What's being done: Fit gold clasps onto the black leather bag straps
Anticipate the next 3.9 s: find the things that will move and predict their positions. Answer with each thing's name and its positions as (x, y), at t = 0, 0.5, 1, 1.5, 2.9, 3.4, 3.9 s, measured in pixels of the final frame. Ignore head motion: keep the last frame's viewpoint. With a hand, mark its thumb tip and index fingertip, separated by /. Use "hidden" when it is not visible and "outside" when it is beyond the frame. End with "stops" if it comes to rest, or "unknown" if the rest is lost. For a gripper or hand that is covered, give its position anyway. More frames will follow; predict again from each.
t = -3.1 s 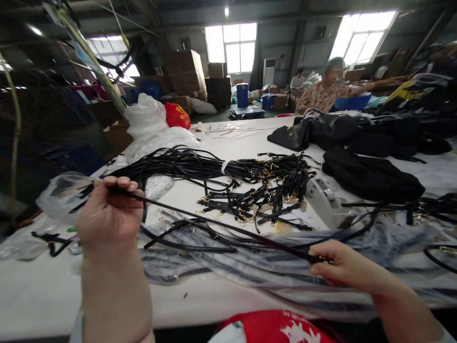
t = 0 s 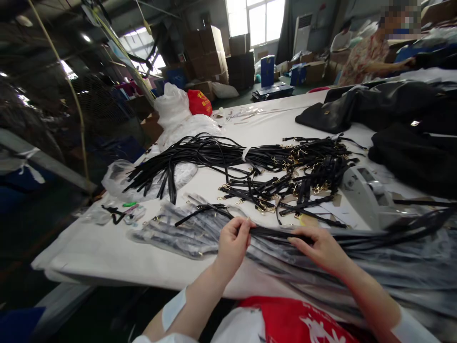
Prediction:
long black leather strap: (314, 239) (336, 277) (354, 276) (344, 260) (309, 254) (336, 252) (342, 244)
short black strap with gold clasp: hidden (270, 204) (274, 200) (243, 210) (290, 251) (291, 248) (287, 239)
left hand: (255, 222)/(257, 232) (265, 207)/(266, 209) (274, 202)/(271, 199) (238, 193)/(250, 172) (312, 261)/(302, 250) (310, 260)/(302, 257) (299, 240)/(296, 247)
right hand: (287, 240)/(289, 244) (304, 269)/(310, 281) (320, 275)/(322, 282) (312, 254)/(317, 269) (324, 253)/(292, 227) (377, 255)/(338, 235) (343, 238)/(332, 232)

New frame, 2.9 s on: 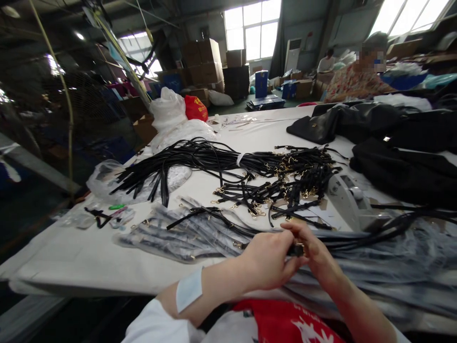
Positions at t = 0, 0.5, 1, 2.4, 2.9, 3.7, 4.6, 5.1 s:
long black leather strap: (298, 251) (322, 247) (327, 240) (315, 242) (316, 237) (312, 247) (307, 243) (300, 245)
short black strap with gold clasp: (282, 250) (283, 246) (279, 237) (283, 236) (285, 236) (292, 242) (289, 241) (286, 243)
left hand: (302, 258)/(293, 248) (300, 256)/(292, 255) (290, 238)/(287, 245) (292, 238)/(291, 244) (295, 243)/(293, 235) (323, 262)/(310, 250) (318, 258)/(309, 246) (316, 260)/(307, 248)
right hand: (312, 247)/(283, 227) (355, 247)/(324, 231) (328, 234)/(319, 229) (306, 240)/(295, 233) (322, 240)/(312, 226) (320, 240)/(311, 251) (316, 241)/(311, 257) (307, 242)/(310, 261)

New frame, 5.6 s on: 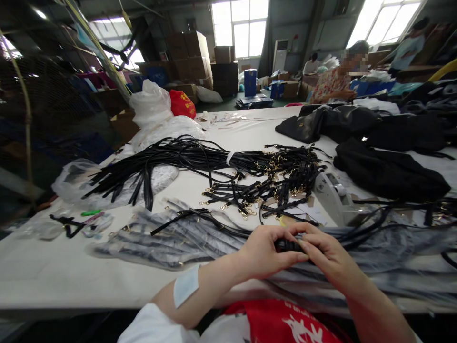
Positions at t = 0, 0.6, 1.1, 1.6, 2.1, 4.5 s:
long black leather strap: (293, 246) (289, 245) (286, 222) (291, 224) (297, 228) (318, 253)
short black strap with gold clasp: (279, 245) (280, 243) (273, 223) (277, 224) (277, 228) (289, 238)
left hand: (307, 260)/(301, 251) (301, 251)/(294, 247) (293, 228)/(290, 221) (297, 232)/(296, 220) (303, 238)/(298, 226) (288, 227)/(300, 235)
right hand: (299, 241)/(301, 261) (285, 231)/(285, 245) (287, 214)/(285, 225) (292, 219)/(295, 231) (300, 225)/(304, 236) unknown

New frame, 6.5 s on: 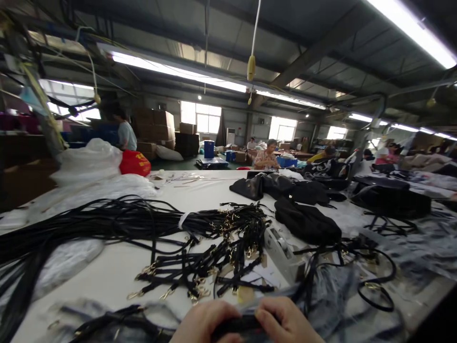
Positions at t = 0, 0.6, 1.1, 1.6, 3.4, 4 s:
long black leather strap: (250, 326) outside outside outside (248, 342) (246, 317)
short black strap with gold clasp: (225, 329) (238, 337) (239, 340) outside outside (114, 340)
right hand: (252, 313)/(263, 335) (251, 330)/outside (250, 327)/outside (253, 331)/outside (250, 341)/outside (267, 322)/(263, 311)

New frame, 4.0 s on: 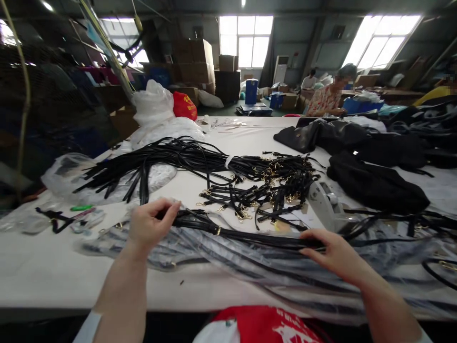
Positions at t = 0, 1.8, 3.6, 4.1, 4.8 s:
short black strap with gold clasp: (191, 223) hidden (171, 236) stops
long black leather strap: hidden hidden (272, 238) (291, 241) (324, 232)

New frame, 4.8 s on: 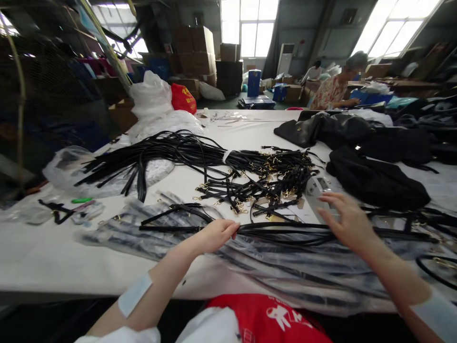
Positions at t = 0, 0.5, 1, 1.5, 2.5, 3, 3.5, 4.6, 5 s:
long black leather strap: (314, 227) (303, 224) (293, 260) (320, 272) (304, 241) (307, 230) (284, 221) (276, 222) (302, 228)
short black strap with gold clasp: hidden hidden (252, 208) (264, 206) (236, 238) (253, 206) (213, 238) (234, 243) (252, 232)
left hand: (241, 223)/(234, 241) (215, 241)/(208, 251) (234, 212)/(236, 218) (264, 208)/(263, 207) (240, 219)/(242, 218) (253, 209)/(255, 209) (238, 196)/(246, 206) (270, 228)/(269, 233) (277, 236)/(272, 236)
right hand: (319, 208)/(318, 199) (263, 235)/(262, 235) (263, 260)/(260, 262) (312, 276)/(307, 274) (298, 244)/(297, 237) (303, 232)/(300, 233) (280, 215)/(277, 226) (273, 223)/(264, 216) (305, 221)/(288, 220)

